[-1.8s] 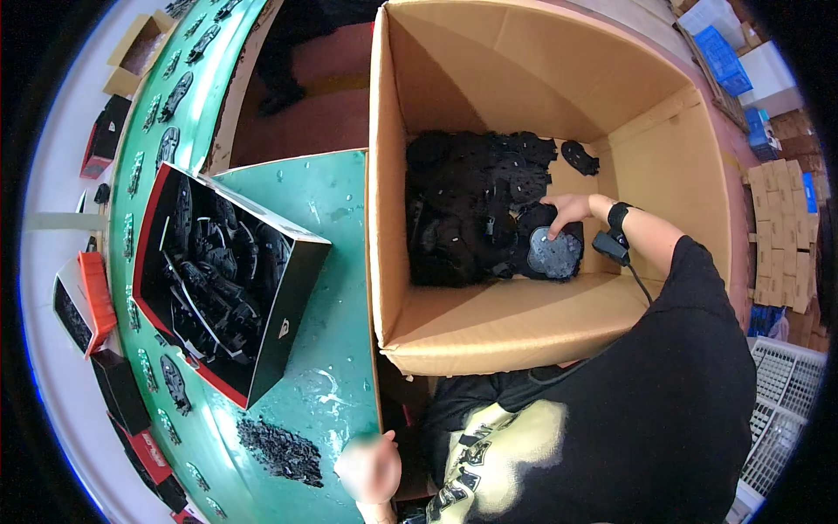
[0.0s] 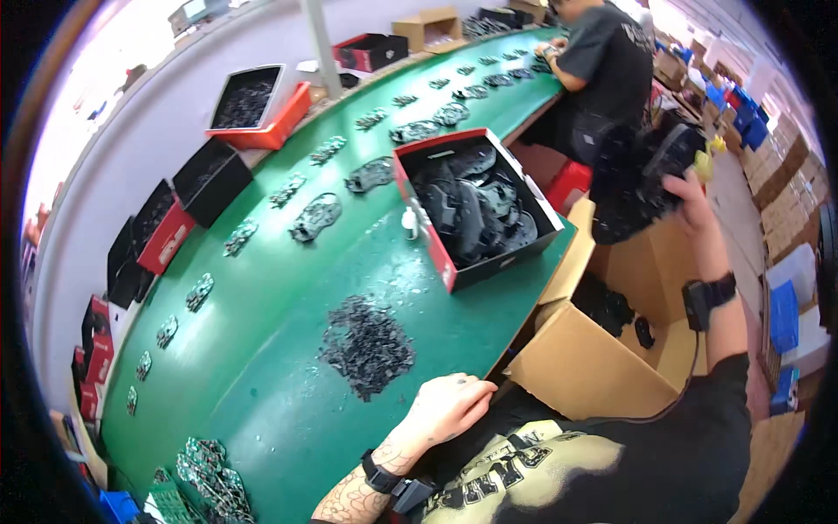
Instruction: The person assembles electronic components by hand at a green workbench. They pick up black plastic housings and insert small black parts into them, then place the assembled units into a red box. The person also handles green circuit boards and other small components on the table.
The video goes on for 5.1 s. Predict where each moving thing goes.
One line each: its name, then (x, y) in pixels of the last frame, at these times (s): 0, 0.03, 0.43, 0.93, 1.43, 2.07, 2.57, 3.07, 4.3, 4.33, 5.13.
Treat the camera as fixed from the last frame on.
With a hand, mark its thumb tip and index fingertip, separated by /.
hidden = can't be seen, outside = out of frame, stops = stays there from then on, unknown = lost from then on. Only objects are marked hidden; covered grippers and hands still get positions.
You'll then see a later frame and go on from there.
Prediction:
stack of black plastic housings: (639, 177) (617, 165) (468, 177) (464, 191) (469, 204) stops
black plastic mouse housing: hidden hidden hidden hidden (470, 163) (370, 365) (311, 349) (295, 342) (296, 346) (293, 345) (305, 340)
left hand: (486, 399)/(491, 389) (485, 398)/(489, 389) (487, 394)/(491, 384) (489, 393)/(491, 384) (494, 390)/(495, 381) (375, 372)/(362, 358) (306, 344)/(305, 327) (292, 337)/(291, 319) (291, 343)/(287, 323) (288, 345)/(284, 324) (304, 344)/(288, 321)
right hand: (663, 189)/(654, 159) (640, 171)/(629, 145) (478, 165)/(480, 151) (462, 170)/(480, 148) (483, 135)/(493, 124) (362, 326)/(353, 306) (409, 403)/(403, 396) (326, 329)/(319, 325) (337, 317)/(341, 304) (350, 310)/(354, 299) (325, 323)/(327, 318)

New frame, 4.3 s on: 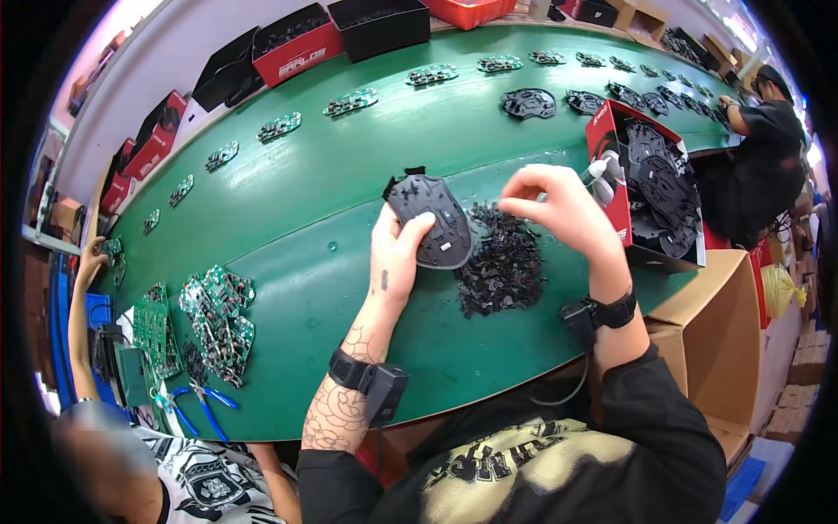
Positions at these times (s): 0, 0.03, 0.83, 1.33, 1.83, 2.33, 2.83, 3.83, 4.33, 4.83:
black plastic mouse housing: (429, 219) (426, 217) (447, 219) (443, 224) (471, 183) (469, 122) (508, 115) stops
black plastic mouse housing: hidden hidden (665, 192) (665, 192) (665, 192) (665, 192) (677, 193) (427, 201) stops
left hand: (425, 213)/(427, 190) (420, 212)/(424, 189) (442, 222)/(431, 188) (438, 225)/(411, 180) (443, 175)/(440, 162) (454, 118)/(431, 98) (659, 190)/(660, 158) (441, 225)/(435, 210) (446, 231)/(436, 210) (446, 233)/(436, 211)
right hand: (497, 214)/(505, 203) (511, 215)/(518, 207) (482, 213)/(484, 209) (463, 212)/(449, 195) (494, 162)/(490, 158) (510, 203)/(504, 200) (504, 194)/(511, 191) (477, 215)/(468, 202) (471, 224)/(468, 215) (471, 223)/(471, 214)

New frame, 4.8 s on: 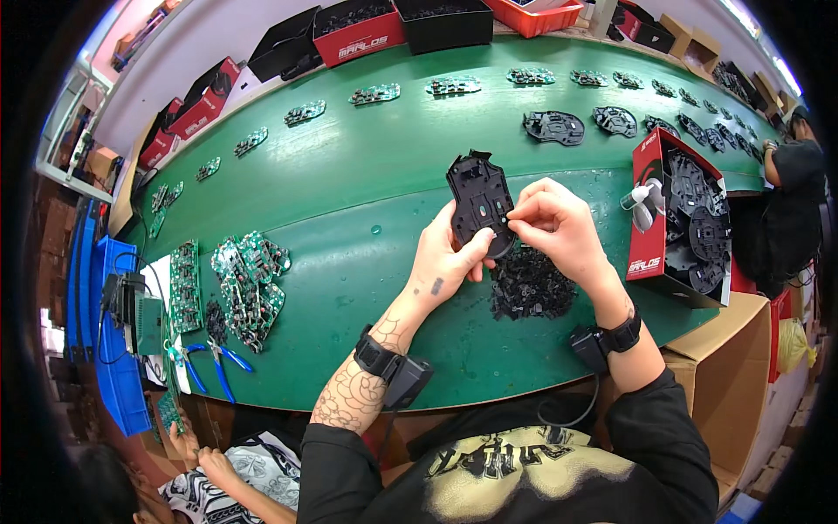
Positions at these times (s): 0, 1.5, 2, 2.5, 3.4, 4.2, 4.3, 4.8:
black plastic mouse housing: (481, 204) (492, 209) (508, 202) (515, 161) (533, 132) stops
black plastic mouse housing: (706, 232) (706, 232) (706, 232) (706, 232) (706, 232) (706, 237) (710, 238) (476, 184)
left hand: (491, 233)/(484, 211) (502, 239)/(496, 220) (484, 203)/(485, 162) (478, 155)/(475, 144) unknown
right hand: (516, 227)/(517, 219) (516, 213)/(516, 205) (521, 196)/(509, 179) (542, 165)/(552, 149) (520, 222)/(523, 217) (530, 186)/(526, 177) (535, 183)/(532, 173) (545, 184)/(539, 175)

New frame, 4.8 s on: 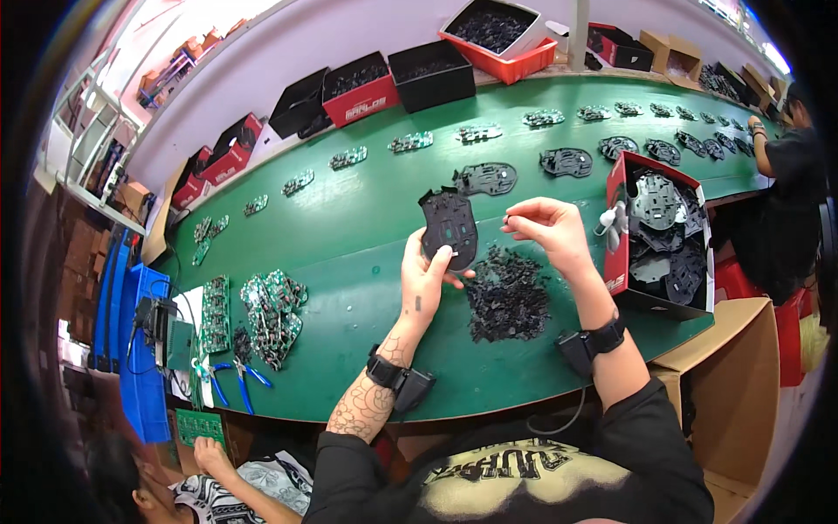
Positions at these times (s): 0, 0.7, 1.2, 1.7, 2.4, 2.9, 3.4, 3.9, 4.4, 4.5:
black plastic mouse housing: (449, 228) (463, 231) (468, 234) (422, 225) (440, 236) (461, 249) (478, 246) (476, 256) (450, 193) (455, 188)
small black plastic insert: (505, 220) (480, 246) (483, 252) hidden hidden hidden hidden hidden hidden hidden
left hand: (452, 240)/(443, 222) (463, 253)/(447, 228) (470, 259)/(452, 230) (432, 239)/(427, 228) (452, 252)/(444, 230) (472, 272)/(461, 233) (456, 256)/(434, 219) (455, 249)/(451, 235) (434, 189)/(424, 187) (438, 188)/(428, 187)
right hand: (512, 222)/(508, 215) (491, 252)/(486, 243) (490, 253)/(492, 246) (482, 273)/(486, 269) (492, 240)/(493, 234) (484, 252)/(484, 239) (491, 237)/(484, 226) (488, 240)/(483, 228) (507, 247)/(507, 243) (504, 251)/(505, 247)

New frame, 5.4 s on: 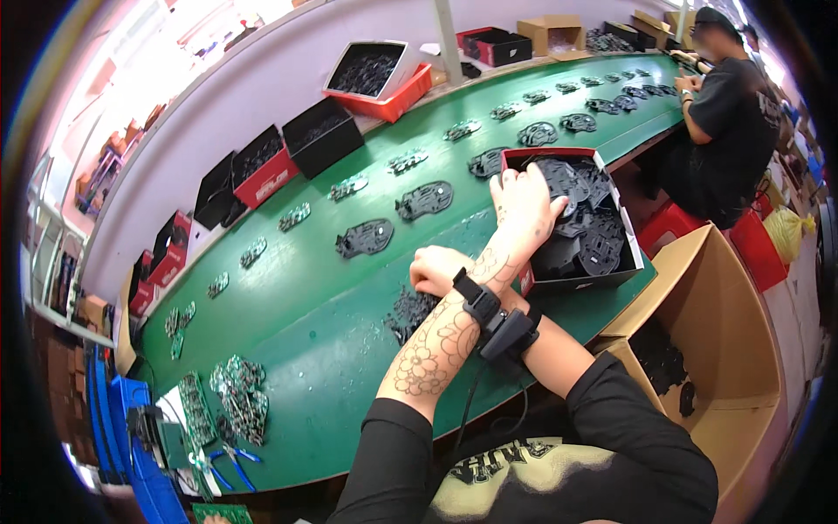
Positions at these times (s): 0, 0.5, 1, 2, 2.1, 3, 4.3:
black plastic mouse housing: (550, 183) (378, 222) (369, 286) (370, 286) (370, 286) (360, 287) (389, 304)
left hand: (562, 203)/(532, 173) (374, 236)/(377, 224) (370, 292)/(364, 276) (377, 296)/(363, 278) (378, 296)/(364, 278) (362, 293)/(352, 281) (377, 296)/(358, 275)
right hand: (421, 286)/(423, 284) (414, 255)/(410, 252) (400, 293)/(393, 286) (401, 293)/(400, 287) (400, 294)/(400, 287) (405, 294)/(409, 289) (395, 287)/(390, 279)

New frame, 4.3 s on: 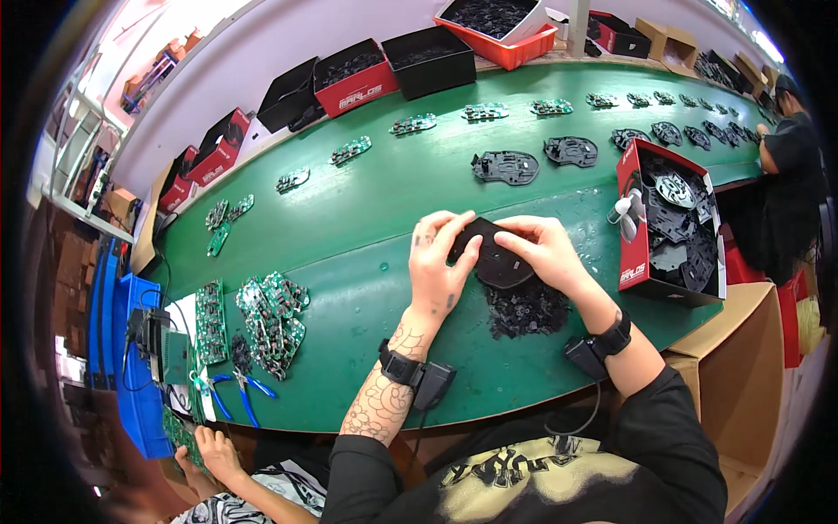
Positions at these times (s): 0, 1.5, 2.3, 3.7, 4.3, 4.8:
black plastic mouse housing: (494, 254) (463, 175) stops
black plastic mouse housing: hidden (668, 224) (434, 241) (471, 240) (472, 238) (453, 226)
small black plastic insert: hidden hidden (500, 230) (488, 254) hidden hidden
left hand: (478, 242)/(464, 213) (668, 236)/(685, 217) (415, 212)/(428, 181) (463, 219)/(467, 217) (461, 217)/(467, 208) (437, 214)/(439, 201)
right hand: (499, 237)/(492, 228) (511, 209)/(511, 202) (507, 235)/(501, 226) (495, 257)/(498, 249) (497, 253)/(502, 241) (504, 289)/(507, 284)

